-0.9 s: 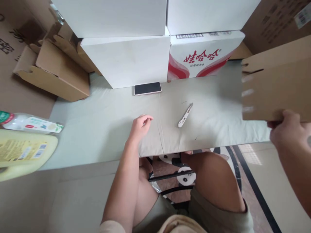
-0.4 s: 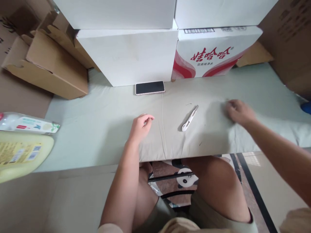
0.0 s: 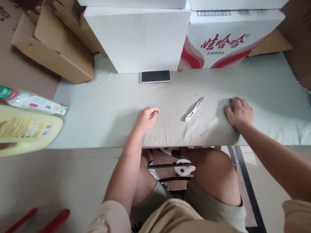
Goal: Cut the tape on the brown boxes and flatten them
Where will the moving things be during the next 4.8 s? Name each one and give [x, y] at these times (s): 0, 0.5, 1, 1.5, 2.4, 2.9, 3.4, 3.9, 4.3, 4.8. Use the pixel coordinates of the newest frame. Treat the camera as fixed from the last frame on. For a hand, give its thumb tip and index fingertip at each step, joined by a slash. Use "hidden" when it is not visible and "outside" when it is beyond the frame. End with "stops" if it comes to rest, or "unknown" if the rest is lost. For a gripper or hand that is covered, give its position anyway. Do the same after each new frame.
narrow brown cardboard box with flaps: [57, 50] [57, 50] [57, 50] [57, 50] [168, 108] [172, 108] [170, 112] stops
left hand: [156, 113]/[160, 114] [157, 116]/[164, 112] [139, 111]/[144, 106] [121, 115]/[124, 111] [95, 115]/[105, 96] [127, 101]/[142, 89] [135, 95]/[145, 98] [137, 97]/[144, 95] stops

